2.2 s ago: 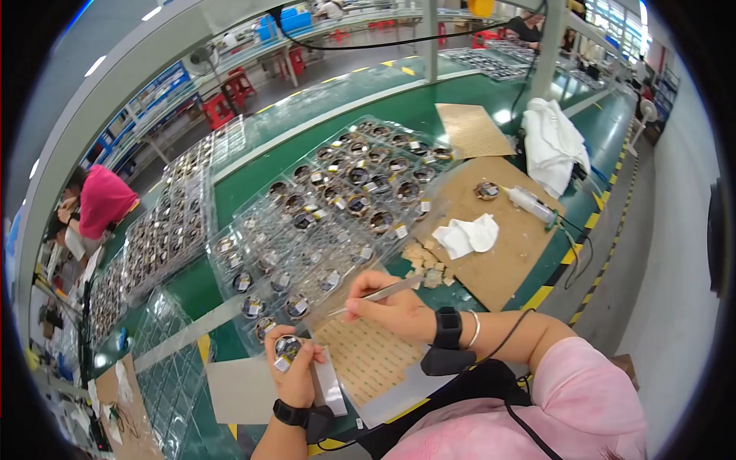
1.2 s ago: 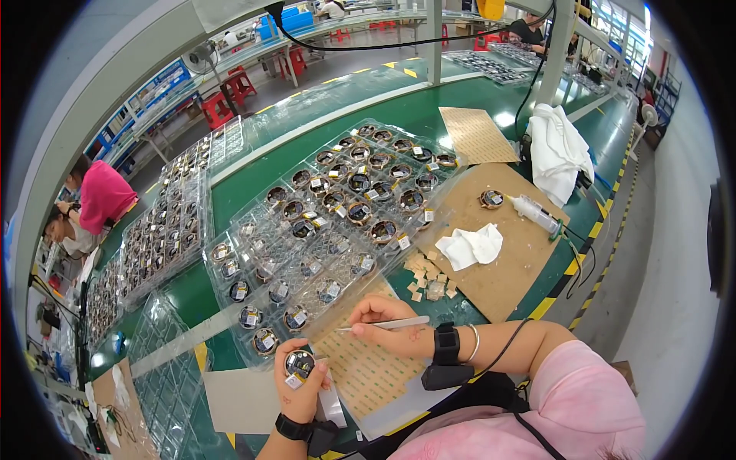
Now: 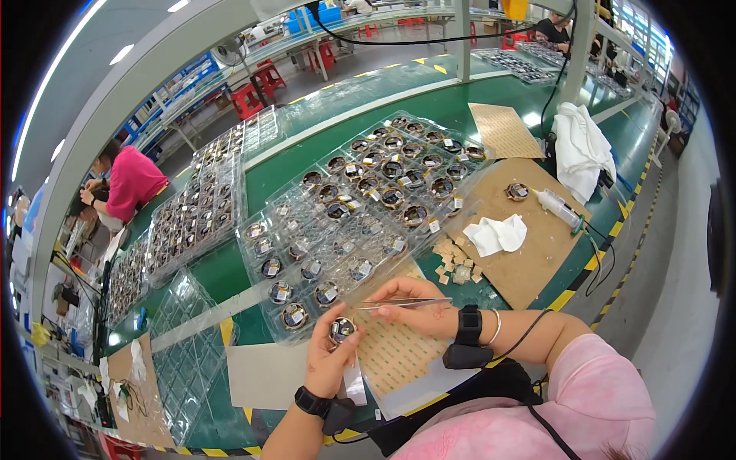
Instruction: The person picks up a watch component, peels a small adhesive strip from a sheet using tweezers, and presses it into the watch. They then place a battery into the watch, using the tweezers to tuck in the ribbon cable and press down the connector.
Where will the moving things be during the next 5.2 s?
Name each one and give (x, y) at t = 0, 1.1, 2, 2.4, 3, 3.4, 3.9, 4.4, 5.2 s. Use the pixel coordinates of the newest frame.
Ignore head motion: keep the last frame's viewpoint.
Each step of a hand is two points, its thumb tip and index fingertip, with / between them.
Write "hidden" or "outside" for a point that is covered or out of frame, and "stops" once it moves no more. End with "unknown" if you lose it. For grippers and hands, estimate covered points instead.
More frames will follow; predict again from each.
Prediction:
round gold watch case with circuit board: (342, 331) (350, 322) (338, 321) (340, 320) (338, 320) (343, 322) (374, 335) (376, 343) (382, 345)
metal tweezers: (403, 304) (414, 297) (405, 314) (408, 314) (406, 327) (430, 298) (454, 344) (476, 344) (475, 345)
left hand: (355, 337)/(340, 307) (367, 331)/(350, 301) (356, 327)/(338, 299) (356, 328)/(339, 300) (355, 328)/(339, 301) (359, 331)/(343, 301) (384, 352)/(377, 316) (390, 358)/(388, 325) (390, 359)/(388, 328)
right hand: (381, 313)/(375, 302) (389, 304)/(384, 295) (386, 325)/(379, 312) (388, 327)/(382, 313) (389, 333)/(379, 319) (411, 312)/(405, 302) (433, 357)/(436, 353) (455, 353)/(459, 350) (455, 355)/(457, 351)

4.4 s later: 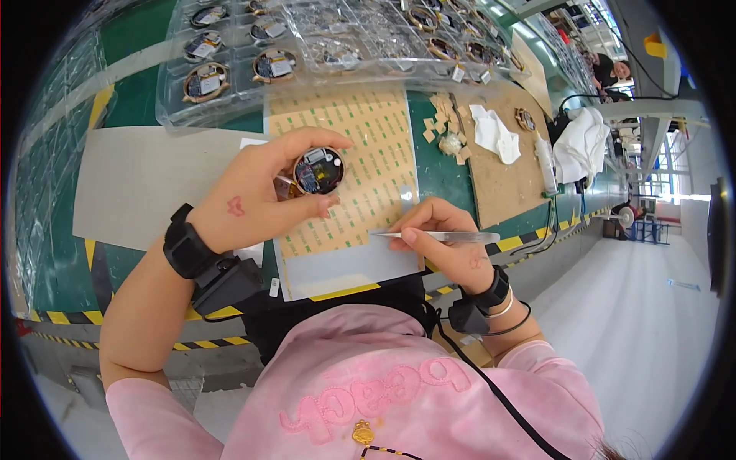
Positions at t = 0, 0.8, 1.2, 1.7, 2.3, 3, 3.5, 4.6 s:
round gold watch case with circuit board: (319, 171) (322, 180) (321, 175) (310, 175) (309, 177) (298, 172) (296, 172) (314, 169)
metal tweezers: (438, 237) (435, 238) (435, 240) (416, 154) (400, 166) (381, 208) (383, 197) (394, 185)
small tan adhesive square: (377, 238) (377, 238) (364, 240) (339, 171) (316, 177) (305, 173) (303, 173) (318, 168)
left hand: (330, 203)/(349, 151) (324, 207)/(344, 158) (322, 202)/(342, 154) (324, 205)/(337, 149) (320, 206)/(320, 151) (315, 192)/(308, 146) (315, 192)/(303, 143) (330, 191)/(318, 145)
right hand: (407, 235)/(410, 234) (405, 238)/(406, 235) (403, 247)/(409, 240) (402, 145)/(399, 155) (365, 163)/(367, 167) (346, 199)/(353, 180) (348, 190)/(351, 171) (362, 183)/(365, 172)

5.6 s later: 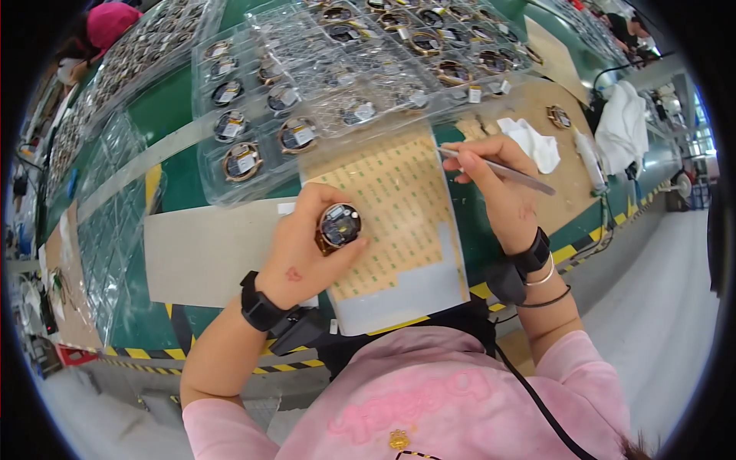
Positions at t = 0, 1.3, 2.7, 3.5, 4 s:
round gold watch case with circuit board: (339, 225) (350, 187) (354, 206) (357, 214) (353, 215)
metal tweezers: (498, 170) (372, 263) (424, 195) (428, 193) (422, 197)
small silver battery with yellow tape: hidden (345, 229) (375, 193) (377, 204) (373, 206)
left hand: (361, 243)/(343, 202) (340, 249)/(344, 156) (347, 214)/(356, 178) (349, 218)/(358, 188) (348, 217)/(355, 190)
right hand: (463, 155)/(462, 154) (369, 228)/(335, 216) (385, 201)/(373, 186) (388, 204)/(384, 194) (381, 209)/(379, 194)

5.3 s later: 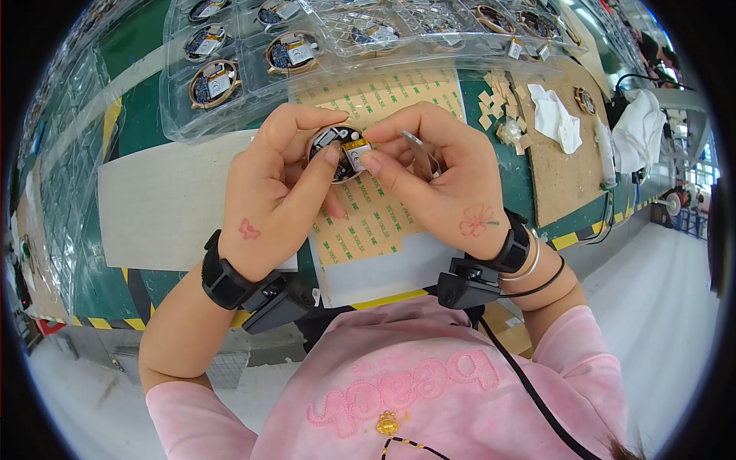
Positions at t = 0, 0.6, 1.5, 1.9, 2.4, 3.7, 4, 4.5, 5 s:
round gold watch case with circuit board: (337, 154) (336, 153) (343, 149) (341, 144) (331, 131) (350, 141) (344, 152) (350, 164) (342, 164)
metal tweezers: (423, 155) (437, 138) (406, 156) (412, 145) (387, 145) (423, 107) (410, 116) (399, 126) (397, 141)
small silver battery with yellow tape: (359, 155) (362, 158) (352, 151) (349, 144) (341, 131) (357, 139) (351, 151) (357, 164) (351, 164)
left hand: (332, 154)/(342, 122) (334, 152)/(341, 121) (334, 164)/(345, 118) (333, 160)/(344, 111) (321, 147)/(328, 96) (351, 167)/(358, 100) (354, 185)/(361, 109) (357, 197)/(373, 120) (345, 174)/(361, 112)
right hand: (367, 164)/(372, 141) (373, 165)/(376, 137) (367, 156)/(371, 132) (365, 149)/(366, 129) (367, 142)/(350, 115) (369, 146)/(380, 140) (368, 158)/(377, 154) (359, 170)/(350, 150) (358, 180)/(352, 155)

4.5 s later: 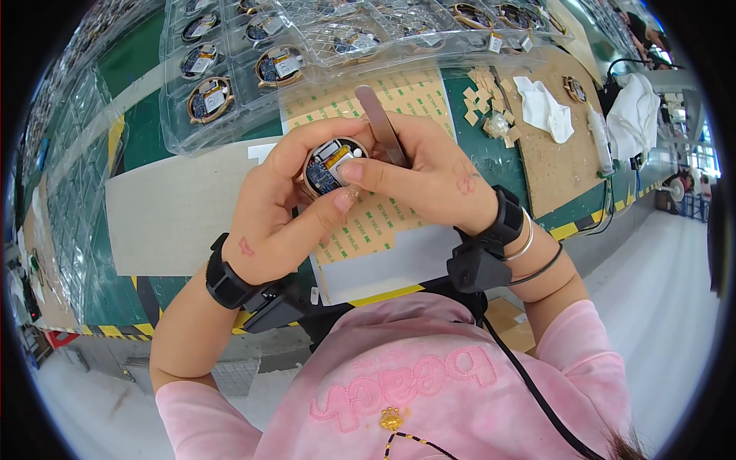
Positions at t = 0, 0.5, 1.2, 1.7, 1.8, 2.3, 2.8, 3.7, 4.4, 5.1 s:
round gold watch case with circuit board: (337, 167) (329, 167) (329, 167) (306, 163) (306, 166) (273, 135) (192, 117) (217, 200) (220, 200) (328, 165)
metal tweezers: (382, 128) (380, 142) (384, 130) (464, 102) (447, 102) (444, 122) (338, 143) (328, 121) (342, 110) (437, 161)
small silver battery with yellow tape: (343, 167) (337, 167) (336, 164) (316, 160) (315, 163) (286, 135) (204, 112) (226, 201) (229, 201) (337, 163)
small grey tape piece: hidden hidden hidden hidden hidden hidden hidden hidden (265, 160) (325, 139)
left hand: (344, 197)/(355, 124) (330, 177)/(343, 118) (353, 198)/(349, 120) (326, 162)/(330, 128) (325, 165)/(330, 132) (275, 122)/(293, 97) (180, 102)/(206, 71) (223, 194)/(236, 179) (224, 192)/(237, 180) (337, 165)/(341, 132)
right hand: (345, 172)/(337, 154) (345, 182)/(339, 159) (348, 165)/(337, 151) (477, 52)/(440, 91) (461, 60)/(435, 92) (418, 108)/(400, 102) (284, 162)/(291, 161) (283, 142)/(291, 141) (294, 124)/(302, 129) (408, 154)/(404, 138)

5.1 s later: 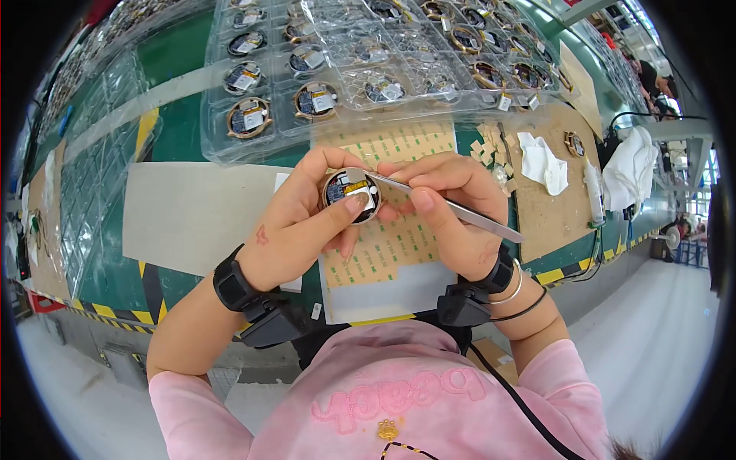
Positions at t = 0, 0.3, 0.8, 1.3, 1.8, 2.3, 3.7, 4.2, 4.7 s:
round gold watch case with circuit board: (351, 195) (346, 208) stops
metal tweezers: (444, 206) (418, 209) (409, 213) (409, 217) (406, 220) (407, 221) (404, 230) stops
small silver battery with yellow tape: (359, 195) (355, 211) (355, 217) stops
small grey tape piece: (355, 175) (339, 186) (340, 194) stops
left hand: (360, 197)/(366, 168) (345, 203)/(361, 184) (336, 212)/(362, 191) (336, 206)/(362, 191) (334, 206)/(359, 194) (334, 208)/(359, 192) (335, 200)/(360, 191) (332, 200)/(359, 188) (328, 200)/(360, 186)
right hand: (421, 197)/(420, 183) (393, 212)/(398, 195) (393, 221)/(400, 203) (391, 228)/(394, 208) (387, 229)/(392, 210) (386, 232)/(392, 210) (380, 235)/(390, 214) stops

